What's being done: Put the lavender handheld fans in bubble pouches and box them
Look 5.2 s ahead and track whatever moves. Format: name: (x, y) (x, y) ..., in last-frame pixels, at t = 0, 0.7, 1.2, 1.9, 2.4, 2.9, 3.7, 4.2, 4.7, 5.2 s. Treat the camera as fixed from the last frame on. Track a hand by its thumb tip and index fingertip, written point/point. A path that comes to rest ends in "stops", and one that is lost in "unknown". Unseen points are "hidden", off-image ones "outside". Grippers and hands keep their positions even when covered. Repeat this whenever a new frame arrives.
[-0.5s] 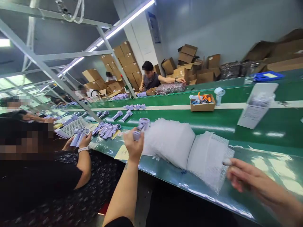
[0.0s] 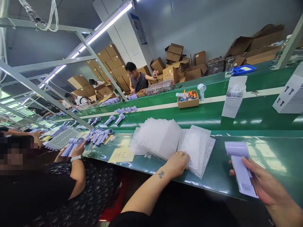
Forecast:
lavender handheld fan: (241, 168) (214, 184) (218, 176) (215, 153) (217, 121) (203, 108) (193, 115) (203, 110) (184, 119) (193, 126)
clear bubble pouch: (195, 150) (199, 152) (197, 165) (195, 122) (191, 114) (215, 124) (193, 116) (202, 112) (183, 119) (189, 125)
clear bubble pouch: hidden hidden hidden (198, 159) (198, 159) (198, 159) (198, 159) (198, 159) (192, 151) (203, 158)
left hand: (189, 167)/(190, 158) (197, 156)/(199, 157) (196, 152)/(197, 153) (202, 146)/(205, 147) (204, 118)/(205, 119) (198, 105)/(196, 106) (197, 94)/(196, 93) (211, 121)/(206, 101) (184, 108)/(180, 107) (193, 118)/(189, 117)
right hand: (235, 160)/(233, 154) (215, 179)/(204, 157) (212, 166)/(209, 151) (208, 141)/(212, 137) (211, 117)/(213, 115) (209, 99)/(213, 100) (217, 105)/(220, 84) (207, 105)/(206, 97) (197, 167)/(189, 145) outside

